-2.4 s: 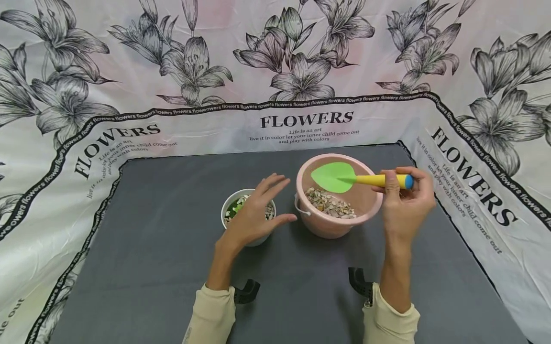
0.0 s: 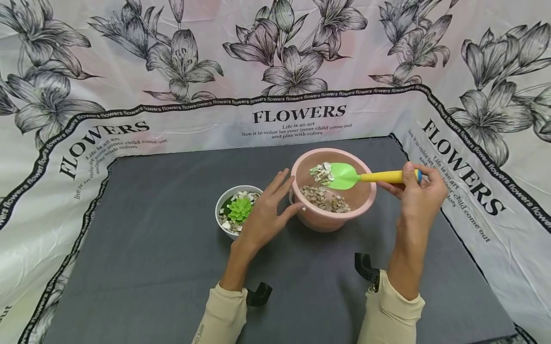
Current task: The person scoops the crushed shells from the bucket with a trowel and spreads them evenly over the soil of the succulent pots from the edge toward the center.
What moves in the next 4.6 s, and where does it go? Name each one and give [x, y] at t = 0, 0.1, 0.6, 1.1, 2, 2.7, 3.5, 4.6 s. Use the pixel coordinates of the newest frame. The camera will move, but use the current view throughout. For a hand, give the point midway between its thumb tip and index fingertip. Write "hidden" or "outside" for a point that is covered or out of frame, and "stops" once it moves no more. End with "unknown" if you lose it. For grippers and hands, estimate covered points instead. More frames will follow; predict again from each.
green trowel with yellow handle: [363, 177] [363, 177] [355, 175] [335, 176] [296, 183] [268, 195] [248, 196] [346, 168]
scoop of crushed shells: [322, 173] [321, 173] [310, 172] [291, 177] [256, 190] [232, 206] [223, 210] hidden
left hand: [302, 191] [302, 191] [288, 187] [269, 185] [240, 199] [234, 212] [238, 219] [239, 219]
right hand: [408, 163] [409, 163] [402, 159] [379, 157] [333, 162] [297, 171] [262, 176] [374, 149]

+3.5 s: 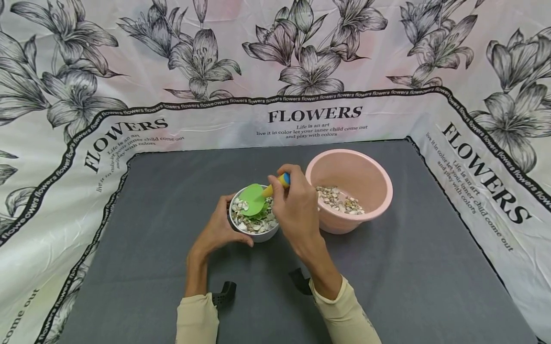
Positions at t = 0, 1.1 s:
green trowel with yellow handle: [264, 194] [364, 169]
right hand: [279, 174] [394, 150]

